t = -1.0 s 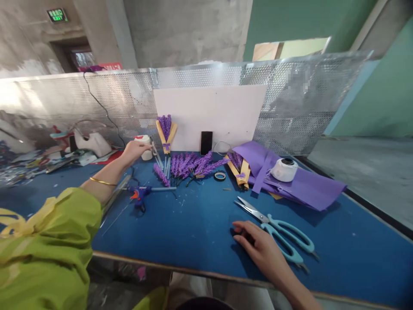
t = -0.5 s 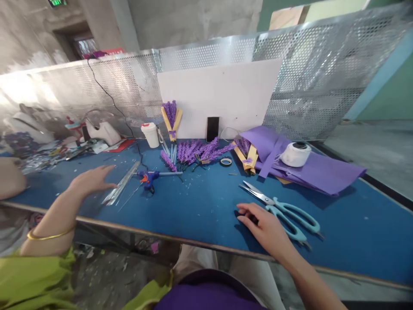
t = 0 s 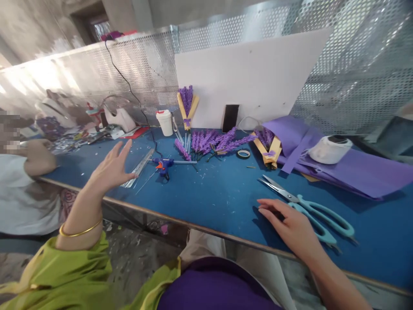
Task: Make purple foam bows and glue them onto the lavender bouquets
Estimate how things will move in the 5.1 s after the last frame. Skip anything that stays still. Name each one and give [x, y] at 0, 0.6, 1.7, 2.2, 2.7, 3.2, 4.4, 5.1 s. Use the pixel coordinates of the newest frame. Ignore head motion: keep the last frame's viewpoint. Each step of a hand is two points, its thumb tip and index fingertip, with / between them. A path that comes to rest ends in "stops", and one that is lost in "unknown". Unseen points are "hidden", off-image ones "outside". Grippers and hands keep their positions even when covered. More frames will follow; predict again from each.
bunch of purple lavender sprigs: [227, 143] [227, 143] [227, 126] [245, 128] [251, 144] [194, 124] [153, 131] [121, 150]
right hand: [261, 209]/[257, 204] [221, 244]/[213, 195] [252, 213]/[248, 204] [253, 208]/[246, 204] [237, 183]/[233, 185] [247, 187]/[241, 187] [257, 201]/[253, 197] [253, 204]/[251, 198]

